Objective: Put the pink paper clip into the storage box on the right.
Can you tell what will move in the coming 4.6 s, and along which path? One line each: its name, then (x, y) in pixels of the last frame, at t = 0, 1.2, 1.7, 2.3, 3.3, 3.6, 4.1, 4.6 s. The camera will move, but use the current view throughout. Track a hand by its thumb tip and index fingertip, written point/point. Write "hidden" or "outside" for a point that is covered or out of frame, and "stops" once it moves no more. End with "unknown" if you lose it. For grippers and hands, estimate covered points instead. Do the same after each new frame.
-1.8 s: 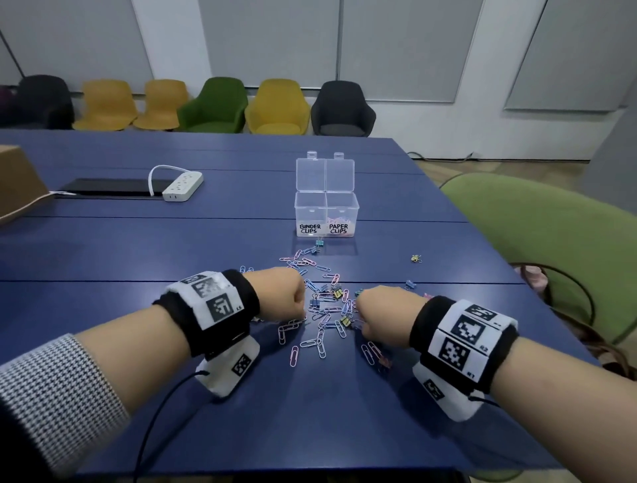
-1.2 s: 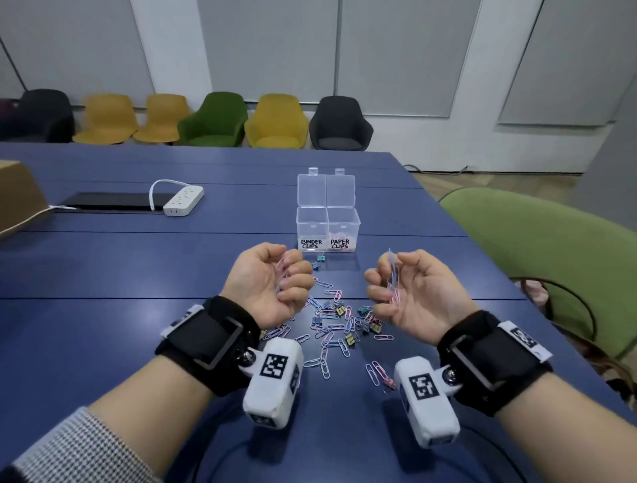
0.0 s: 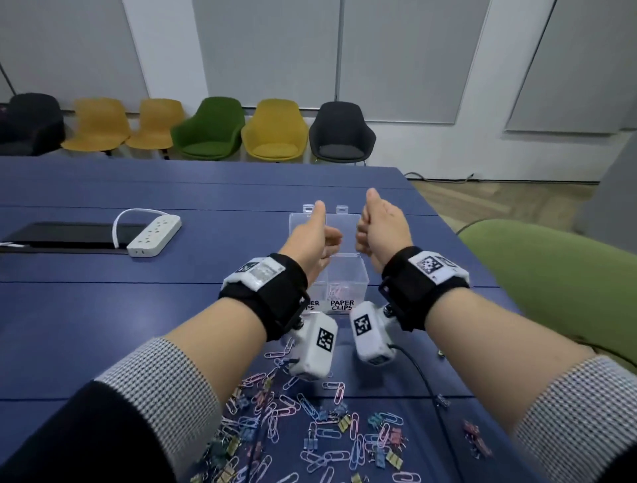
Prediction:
left hand: (322, 204)/(348, 238) (343, 419)/(347, 403) (331, 370)/(353, 390) (347, 449)/(351, 420) (351, 392)/(357, 390) (365, 385)/(377, 393) (401, 390)/(382, 374) (369, 418)/(382, 414)
right hand: (370, 190)/(371, 217) (413, 425)/(402, 432) (414, 452)/(413, 431) (382, 424)/(374, 405) (377, 461)/(367, 443) (436, 414)/(441, 415) (461, 397)/(459, 393) (434, 413)/(393, 407)

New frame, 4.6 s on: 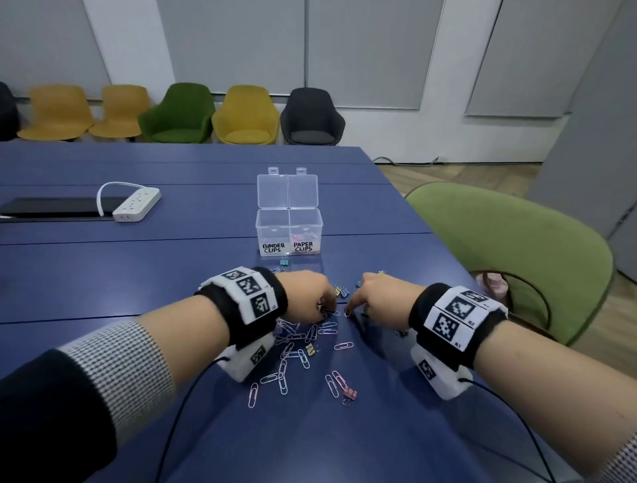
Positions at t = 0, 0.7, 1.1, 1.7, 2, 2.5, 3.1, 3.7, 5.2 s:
small bunch of pastel paper clips: hidden hidden hidden (287, 278) (237, 286) hidden hidden (228, 319) hidden
left hand: (320, 313)/(332, 313) (310, 323)/(314, 317) (308, 322)/(305, 319) (285, 287)/(295, 284) (238, 282)/(243, 276) (278, 356)/(246, 344) (269, 357)/(252, 356) (232, 322)/(229, 319) (284, 326)/(285, 346)
right hand: (367, 306)/(341, 309) (343, 335)/(344, 334) (338, 340)/(329, 333) (340, 357)/(342, 351) (336, 318)/(332, 312) (324, 329)/(318, 320) (330, 336)/(325, 337) (344, 359)/(332, 345) (342, 382)/(364, 374)

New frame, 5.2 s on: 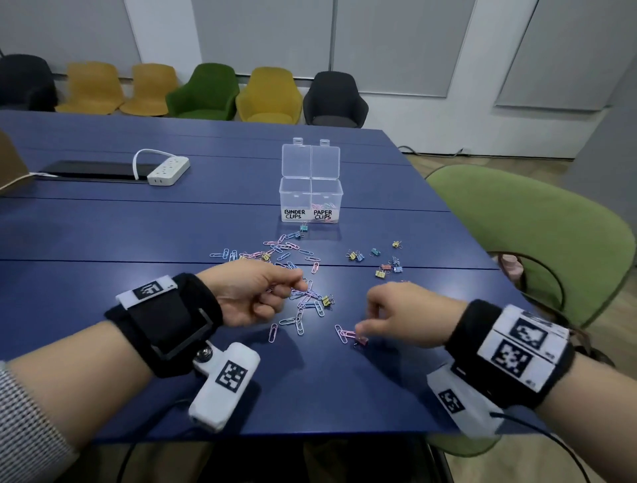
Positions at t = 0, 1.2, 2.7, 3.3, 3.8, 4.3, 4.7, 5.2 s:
pink binder clip: (360, 340) (407, 282) hidden hidden hidden hidden hidden hidden
yellow binder clip: (326, 302) (326, 302) (326, 302) (326, 302) (327, 291) (353, 251) stops
left hand: (303, 274)/(303, 290) (304, 312)/(267, 313) (284, 278)/(277, 284) (294, 289)/(288, 284) (307, 292)/(298, 288) (297, 283)/(290, 278) (309, 268)/(306, 264) (319, 290)/(322, 268)
right hand: (353, 327)/(374, 323) (342, 319)/(372, 320) (327, 300)/(339, 293) (335, 295)/(341, 297) (330, 285)/(333, 288) (366, 265)/(365, 273) (352, 295)/(340, 294) (350, 314)/(336, 281)

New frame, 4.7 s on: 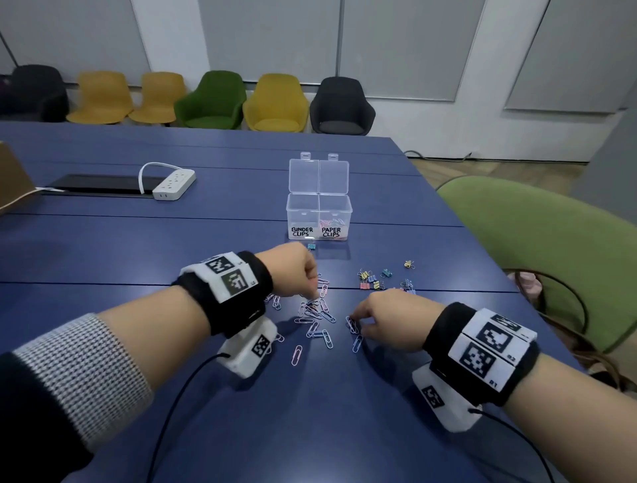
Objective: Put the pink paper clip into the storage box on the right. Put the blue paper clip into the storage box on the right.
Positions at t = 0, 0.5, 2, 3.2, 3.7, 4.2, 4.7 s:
bunch of pink and blue paper clips: hidden hidden hidden hidden (199, 239) (204, 274) (301, 185)
left hand: (318, 294)/(314, 290) (328, 318)/(332, 292) (224, 241)/(218, 253) (238, 292)/(232, 293) (197, 227)/(196, 234) (217, 264)/(220, 264) (301, 153)/(316, 173)
right hand: (364, 324)/(351, 320) (361, 346)/(346, 308) (323, 270)/(315, 271) (272, 304)/(277, 296) (300, 234)/(301, 240) (300, 244)/(312, 255) (347, 180)/(354, 188)

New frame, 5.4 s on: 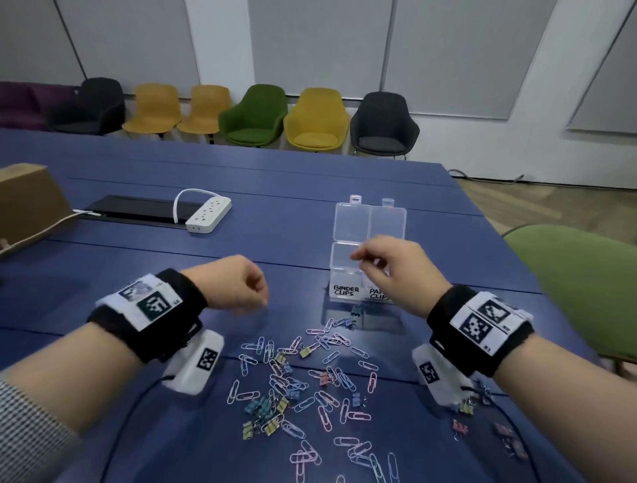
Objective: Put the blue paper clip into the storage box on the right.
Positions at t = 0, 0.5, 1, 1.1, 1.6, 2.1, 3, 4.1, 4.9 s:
left hand: (260, 305)/(259, 307) (251, 382)/(265, 338) (260, 368)/(269, 348) (259, 368)/(267, 351) (259, 358)/(260, 353) (262, 292)/(261, 296) (308, 344)/(295, 344) (296, 317)/(276, 323) (270, 330)/(254, 328)
right hand: (363, 260)/(351, 257) (345, 331)/(325, 327) (341, 339)/(332, 353) (339, 342)/(335, 355) (339, 354)/(339, 355) (391, 304)/(384, 298) (348, 349)/(352, 343) (349, 322)/(365, 322) (346, 313)/(356, 329)

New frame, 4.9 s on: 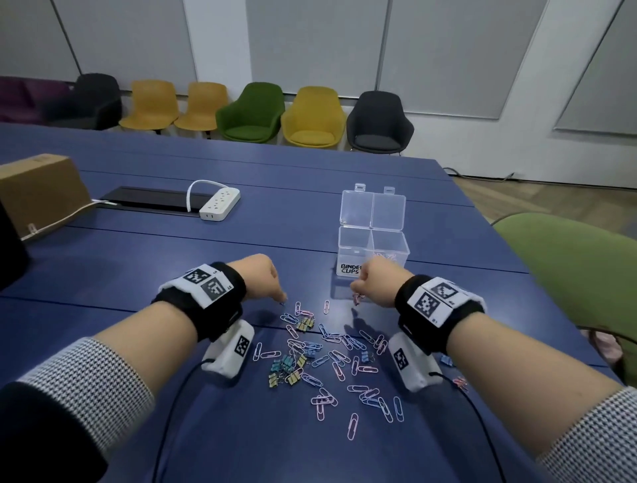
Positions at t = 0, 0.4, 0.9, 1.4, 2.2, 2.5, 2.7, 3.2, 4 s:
left hand: (288, 299)/(274, 299) (298, 318)/(294, 310) (312, 324)/(310, 312) (317, 324)/(314, 322) (296, 332)/(295, 311) (301, 327)/(301, 320) (299, 319)/(291, 321) (274, 271)/(276, 269) (283, 342)/(255, 346)
right hand: (355, 285)/(364, 297) (308, 315)/(313, 308) (349, 290)/(354, 295) (342, 297)/(322, 287) (351, 338)/(350, 332) (352, 333)/(355, 335) (350, 332)/(359, 336) (385, 284)/(384, 285) (375, 343)/(370, 332)

